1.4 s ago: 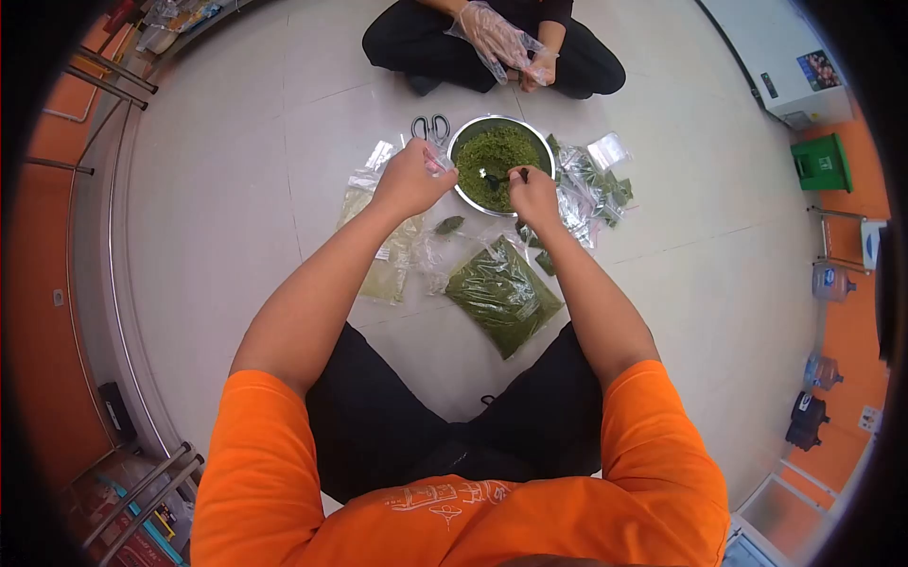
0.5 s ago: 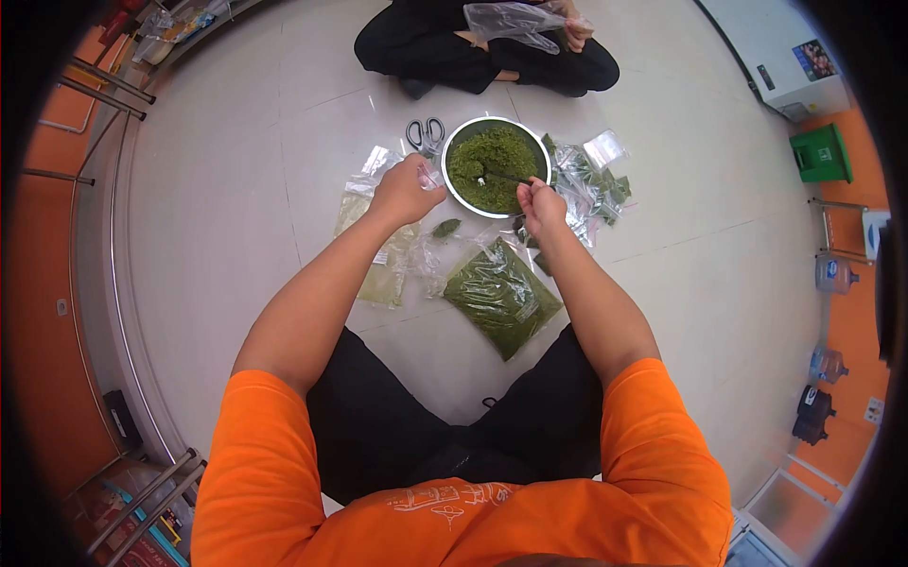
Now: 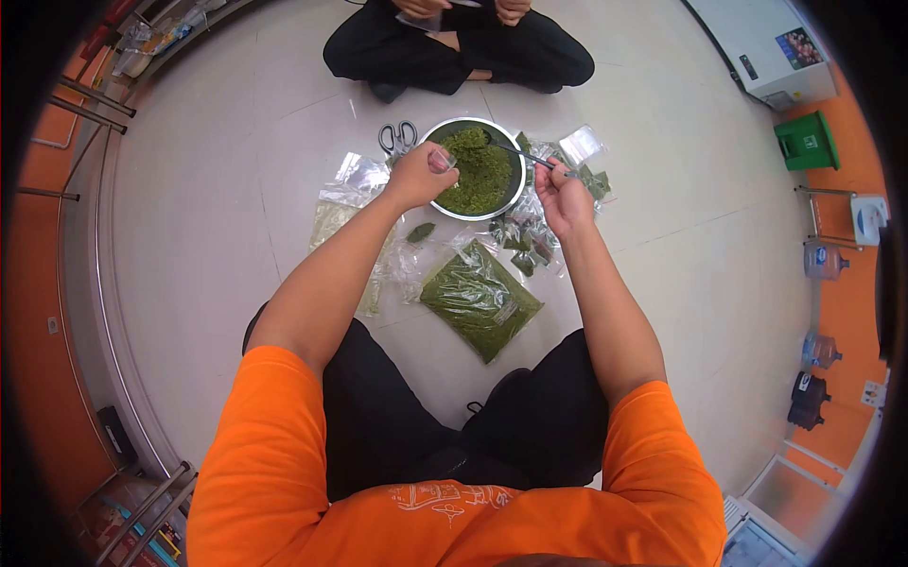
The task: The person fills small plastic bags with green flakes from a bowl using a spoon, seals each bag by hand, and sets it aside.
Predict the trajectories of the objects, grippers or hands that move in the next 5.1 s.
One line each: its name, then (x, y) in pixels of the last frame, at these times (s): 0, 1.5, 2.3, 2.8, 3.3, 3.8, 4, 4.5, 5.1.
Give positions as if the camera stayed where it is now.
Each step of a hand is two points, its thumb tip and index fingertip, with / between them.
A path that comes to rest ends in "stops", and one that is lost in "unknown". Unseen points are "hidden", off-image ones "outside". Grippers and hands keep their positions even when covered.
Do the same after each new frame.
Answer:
black long-handled spoon: (519, 153) (503, 154) (469, 191) (484, 201) stops
small clear zip bag: (443, 160) (438, 151) (376, 184) stops
small clear zip bag: hidden hidden hidden hidden (354, 176) (398, 197) (423, 182) (402, 200) (410, 215)
left hand: (457, 176)/(442, 160) (457, 153)/(447, 135) (363, 221)/(364, 196) (364, 190)/(358, 184) (356, 190)/(345, 188) (389, 197)/(384, 193) (369, 193)/(346, 192) (400, 201)/(405, 205) (410, 222)/(402, 229)
right hand: (556, 165)/(547, 160) (546, 156)/(535, 147) (519, 197)/(523, 197) (510, 208)/(526, 199) (494, 188)/(503, 177) (410, 191)/(405, 193) (426, 181)/(423, 185) (407, 205)/(408, 202) (415, 228)/(425, 222)

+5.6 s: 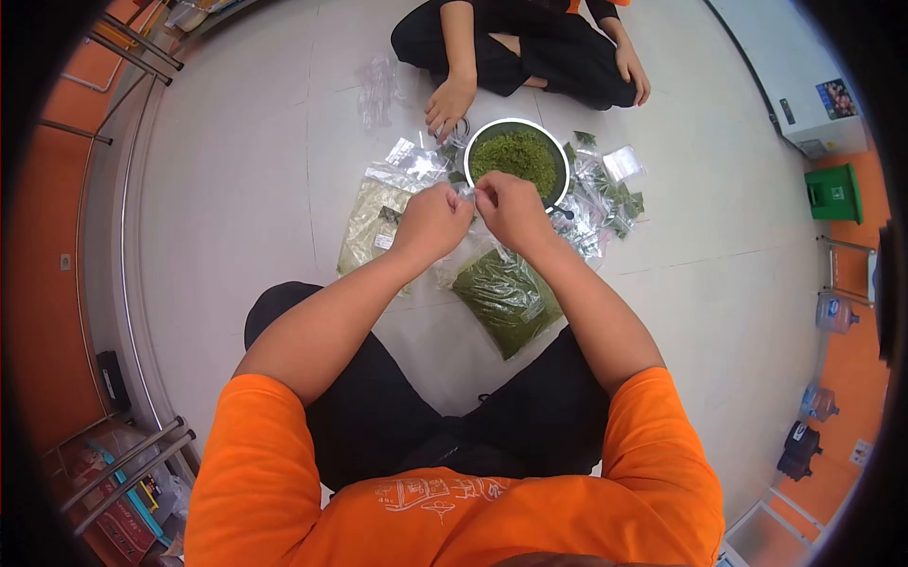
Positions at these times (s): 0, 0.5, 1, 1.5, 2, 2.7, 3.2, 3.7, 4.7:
black long-handled spoon: (550, 208) (550, 208) (550, 208) (538, 199) (531, 194) (507, 174) (514, 178) stops
small clear zip bag: (470, 197) (467, 198) (468, 202) (483, 208) (464, 196) (447, 193) stops
left hand: (465, 205)/(452, 207) (463, 204)/(450, 193) (459, 209)/(453, 184) (483, 222)/(474, 200) (473, 213)/(458, 189) (466, 208)/(446, 192) (467, 208)/(447, 193) (461, 205)/(442, 190) (458, 206)/(438, 193)
right hand: (480, 199)/(482, 194) (478, 202)/(480, 193) (484, 201)/(487, 193) (499, 203)/(509, 196) (554, 211)/(565, 206) (514, 181)/(512, 176) (520, 176)/(521, 175) (522, 168)/(520, 174) (551, 183)/(546, 185)

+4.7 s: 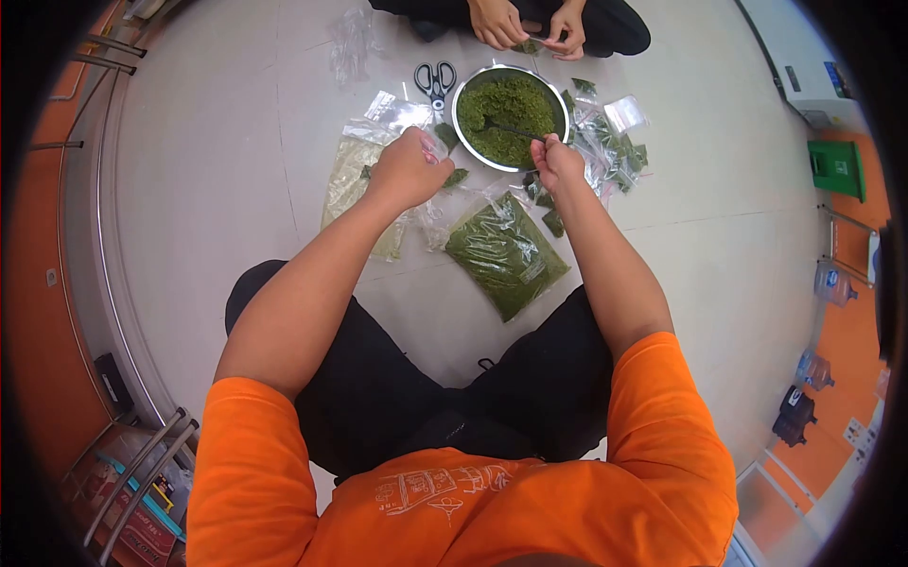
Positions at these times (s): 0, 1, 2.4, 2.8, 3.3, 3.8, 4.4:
black long-handled spoon: (514, 130) (570, 125) (536, 142) (548, 151) stops
small clear zip bag: (430, 150) (514, 117) (448, 134) (436, 160) hidden hidden hidden
small clear zip bag: hidden hidden hidden hidden hidden (372, 153) (376, 171)
stack of empty clear zip bags: (386, 118) (386, 118) (386, 118) (386, 118) (386, 118) (381, 158) (381, 158)
left hand: (447, 163)/(424, 149) (524, 129)/(499, 106) (466, 151)/(440, 120) (423, 253)/(410, 236) (357, 264)/(351, 248) (350, 200)/(333, 192) (365, 164)/(356, 154)
right hand: (550, 133)/(545, 135) (623, 141)/(614, 140) (570, 139)/(579, 142) (456, 154)/(452, 143) (390, 131)/(395, 121) (383, 154)/(393, 152) (387, 174)/(395, 173)

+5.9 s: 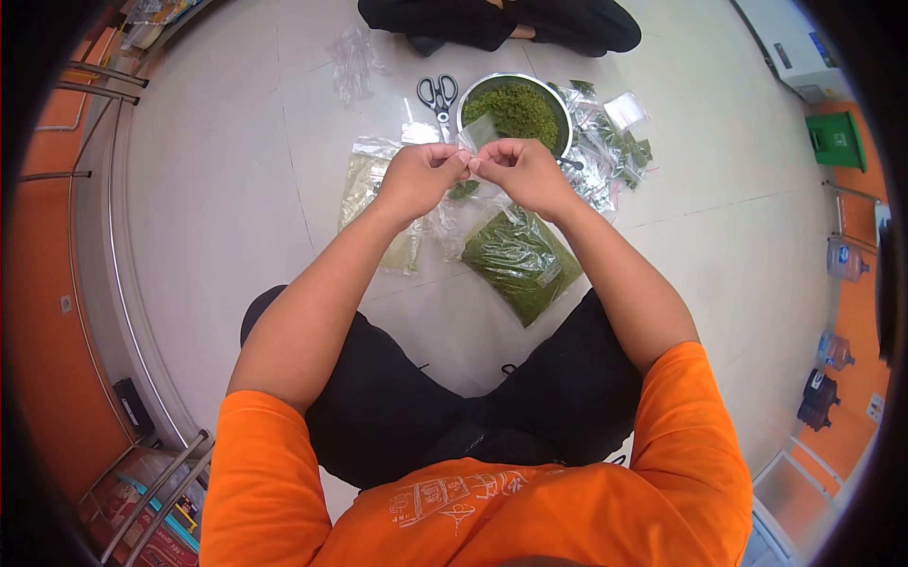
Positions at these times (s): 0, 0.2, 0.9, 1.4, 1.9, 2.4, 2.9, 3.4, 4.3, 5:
black long-handled spoon: (560, 159) (560, 159) (560, 159) (560, 159) (531, 152) (519, 127) (507, 122) (516, 123) (517, 135) (509, 140)
small clear zip bag: (477, 139) (474, 160) (476, 176) (477, 161) (460, 163) (440, 157) (428, 165) (432, 165) stops
left hand: (467, 156)/(467, 161) (469, 170)/(465, 167) (471, 180)/(451, 186) (486, 181)/(478, 135) (472, 177)/(450, 164) (462, 167)/(431, 158) (439, 175)/(420, 172) (454, 179)/(424, 167) (451, 175)/(427, 176) (452, 176)/(428, 176)
right hand: (474, 166)/(477, 168) (476, 171)/(481, 169) (492, 166)/(494, 162) (498, 163)/(502, 161) (565, 161)/(584, 147) (531, 121)/(530, 122) (512, 129)/(510, 123) (523, 123)/(520, 121) (529, 128)/(524, 130) (520, 134)/(515, 137)

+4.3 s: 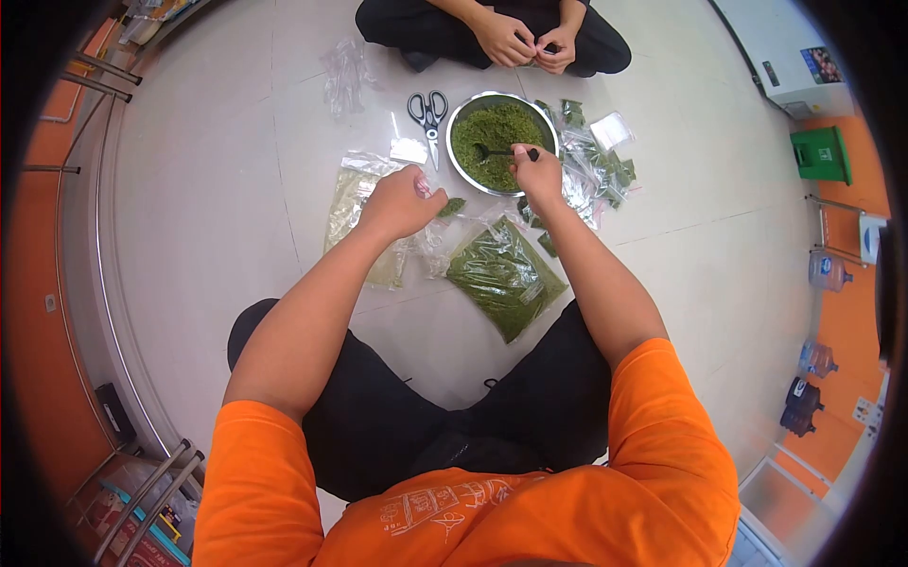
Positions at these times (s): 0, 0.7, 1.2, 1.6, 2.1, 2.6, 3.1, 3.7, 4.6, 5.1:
black long-handled spoon: (504, 153) (496, 157) (511, 159) (529, 148) (565, 144) (576, 149) (559, 150) (584, 132) (516, 167) (516, 167)
small clear zip bag: (424, 186) (426, 188) (425, 186) (444, 163) (487, 133) (496, 132) (503, 129) (501, 126) (477, 192) (457, 184)
left hand: (440, 195)/(417, 195) (441, 196)/(418, 195) (443, 197)/(420, 192) (467, 175)/(447, 166) (512, 149)/(493, 137) (522, 148)/(499, 131) (532, 143)/(509, 125) (534, 132)/(518, 124) (471, 237)/(451, 202) (397, 331)/(390, 306)
right hand: (517, 149)/(512, 150) (508, 154)/(503, 157) (534, 157)/(527, 158) (565, 159)/(557, 159) (608, 162)/(597, 159) (613, 158)/(603, 156) (596, 171)/(593, 163) (621, 159)/(614, 151) (498, 188)/(500, 192) (431, 173)/(435, 168)

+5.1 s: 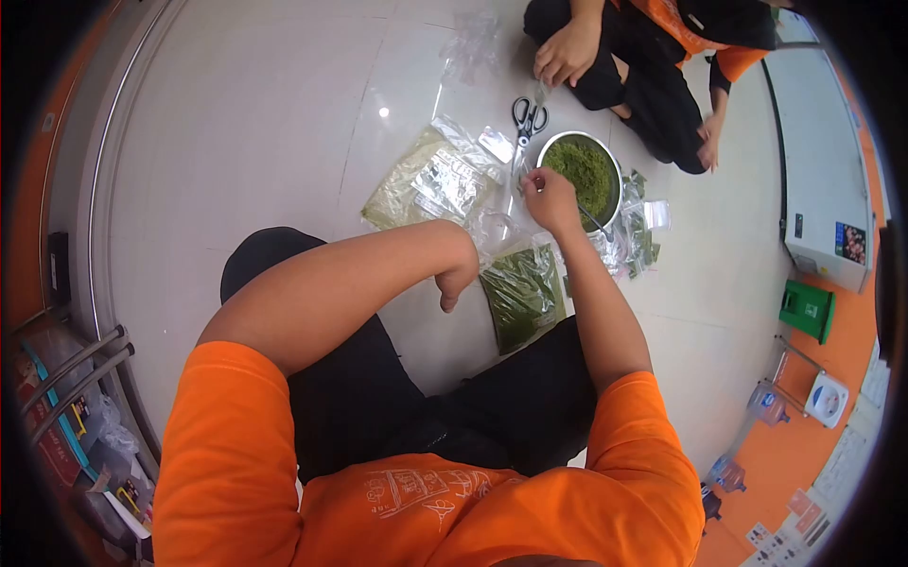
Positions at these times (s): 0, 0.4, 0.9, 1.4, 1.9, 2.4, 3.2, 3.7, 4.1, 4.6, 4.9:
small clear zip bag: hidden hidden (454, 184) (530, 178) (578, 200) (587, 215) (595, 204) (575, 205) (560, 219) (587, 203) (601, 205)
left hand: (443, 311)/(437, 283) (435, 304)/(429, 272) (443, 303)/(430, 268) (515, 183)/(496, 179) (574, 221)/(565, 216) (581, 225)/(570, 220) (590, 213)/(579, 219) (562, 207)/(548, 206) (551, 225)/(550, 203) (574, 216)/(584, 198) (594, 224)/(599, 206)
right hand: (528, 182)/(532, 179) (464, 173)/(470, 163) (448, 187)/(460, 182) (539, 184)/(539, 189) (573, 224)/(577, 230) (590, 230)/(589, 233) (597, 226)/(594, 223) (589, 225)/(591, 223) (574, 224)/(579, 220) (588, 221)/(589, 221) (592, 213)/(591, 217)

